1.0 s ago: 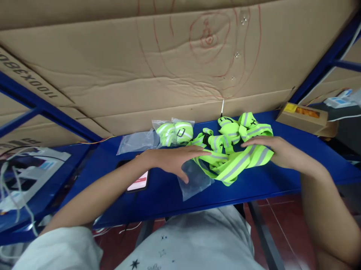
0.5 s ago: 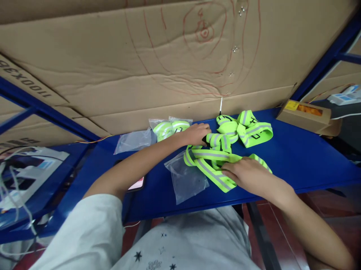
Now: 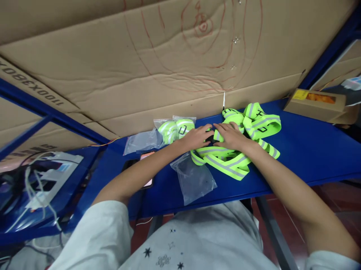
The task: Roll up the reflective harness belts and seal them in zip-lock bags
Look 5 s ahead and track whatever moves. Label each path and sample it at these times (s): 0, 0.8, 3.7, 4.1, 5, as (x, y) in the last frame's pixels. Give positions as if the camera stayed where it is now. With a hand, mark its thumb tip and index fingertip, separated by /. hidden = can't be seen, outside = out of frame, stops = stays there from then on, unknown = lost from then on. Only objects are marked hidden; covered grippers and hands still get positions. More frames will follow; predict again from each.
neon green reflective harness belt: (226, 156) (225, 151) (225, 143) (217, 154) (221, 163)
left hand: (208, 142)/(213, 136) (199, 131)/(201, 125) (70, 98)/(71, 100) (171, 125)/(158, 113) (207, 131)/(205, 126)
right hand: (214, 143)/(214, 126) (226, 129)/(223, 123) unknown

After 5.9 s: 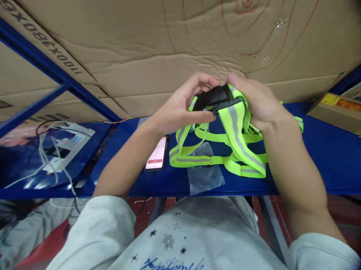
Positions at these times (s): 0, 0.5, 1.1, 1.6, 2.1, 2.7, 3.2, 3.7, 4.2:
neon green reflective harness belt: (228, 127) (230, 119) (202, 120) (209, 128) (205, 125) (199, 124) (203, 130) (209, 123) (209, 115)
left hand: (220, 116)/(219, 87) (192, 86)/(211, 104) (188, 61)/(192, 76) (218, 98)/(217, 97) (195, 72)/(199, 93) (207, 105)/(204, 100) (211, 108)/(213, 105) (215, 116)/(219, 114) (214, 126)/(221, 121)
right hand: (225, 69)/(226, 94) (230, 32)/(239, 81) (227, 58)/(217, 47) (210, 84)/(199, 67) (200, 104)/(195, 87) (195, 84)/(194, 96) (202, 77)/(204, 100) (202, 87)/(205, 92) (205, 73)/(208, 81)

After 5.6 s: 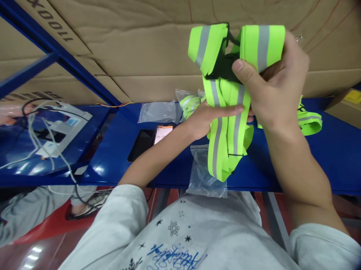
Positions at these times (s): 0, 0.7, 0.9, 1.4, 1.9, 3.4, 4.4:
neon green reflective harness belt: (230, 92) (215, 95) (217, 88) (226, 89) (217, 89) (212, 83) (217, 76)
left hand: (252, 109)/(250, 103) (207, 61)/(237, 61) (228, 88)/(240, 88) (225, 95)/(245, 92) (218, 76)/(244, 92) (224, 84)/(230, 80) (211, 89)/(223, 82)
right hand: (234, 59)/(244, 39) (247, 100)/(222, 67) (241, 100)/(230, 56) (239, 80)/(228, 52) (250, 84)/(219, 70) (242, 97)/(212, 82) (218, 85)/(215, 66)

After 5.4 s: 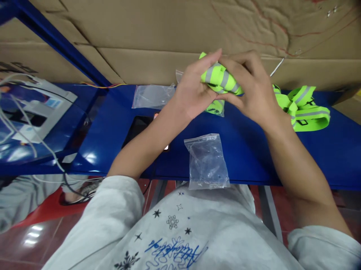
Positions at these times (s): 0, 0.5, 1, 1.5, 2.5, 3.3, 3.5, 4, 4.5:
neon green reflective harness belt: (221, 77) (257, 91) (252, 119) (264, 166) (252, 154) (247, 132) (244, 134) (238, 139) (234, 130)
clear zip-lock bag: (207, 161) (207, 161) (206, 154) (242, 153) (238, 132) (226, 132) (222, 131) (215, 135) (217, 127)
left hand: (219, 49)/(221, 58) (252, 70)/(258, 77) (206, 136)/(212, 134) (227, 146)/(239, 148) (226, 153)/(232, 110) (225, 151)/(227, 113) (218, 143)/(223, 117) (227, 157)/(227, 121) (228, 148)/(233, 114)
right hand: (218, 98)/(216, 55) (255, 106)/(253, 82) (254, 116)/(245, 111) (275, 175)/(247, 155) (258, 167)/(237, 151) (248, 130)/(236, 113) (242, 132)/(234, 120) (234, 137)/(228, 128) (234, 131)/(232, 122)

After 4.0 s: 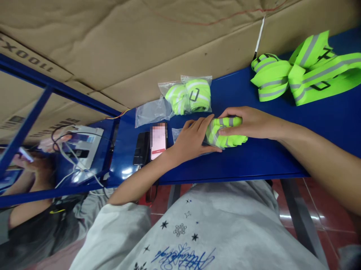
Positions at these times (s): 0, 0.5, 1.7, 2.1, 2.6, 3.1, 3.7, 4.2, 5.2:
neon green reflective harness belt: (226, 132) (221, 124) (205, 146) (201, 150) (199, 161) (201, 162) (202, 161) stops
clear zip-lock bag: (197, 135) (195, 127) (203, 145) (193, 145) (193, 154) (196, 155) (198, 154) stops
left hand: (222, 153)/(214, 115) (222, 143)/(216, 107) (223, 133)/(223, 125) (198, 121)/(208, 124) (208, 144)/(214, 139) (207, 144)/(215, 137) (198, 128)/(209, 135) (195, 125)/(205, 130) (199, 129)/(206, 137)
right hand: (217, 132)/(216, 123) (216, 126)/(217, 115) (228, 111)/(209, 126) (214, 138)/(211, 133) (224, 137)/(230, 136) (212, 140)/(218, 145) (227, 144)/(222, 144) (226, 141)/(229, 142) (229, 147)/(238, 147)

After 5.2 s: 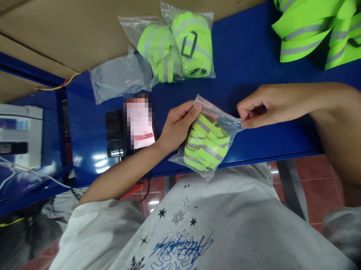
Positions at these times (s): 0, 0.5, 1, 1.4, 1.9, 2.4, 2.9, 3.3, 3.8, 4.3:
neon green reflective harness belt: (205, 144) (205, 145) (206, 147) (206, 148) (205, 152) (203, 153) (203, 149) stops
clear zip-lock bag: (206, 138) (207, 140) (208, 141) (208, 142) (206, 147) (205, 149) (204, 146) (206, 142) (206, 143) (206, 145)
left hand: (204, 103)/(211, 116) (206, 106)/(214, 117) (209, 108)/(214, 115) (213, 112)/(214, 119) (211, 111)/(211, 119) (214, 118)/(210, 120) (207, 107)/(208, 112) (204, 106)/(202, 110) (205, 108)/(204, 109) (207, 112)/(205, 114)
right hand: (241, 127)/(251, 126) (239, 126)/(241, 128) (231, 127)/(231, 125) (228, 128)/(234, 126) (217, 129)/(229, 127) (215, 130)/(225, 127) (208, 122)/(213, 118) (211, 122)/(221, 119) (210, 123)/(218, 116) (212, 121)/(218, 119)

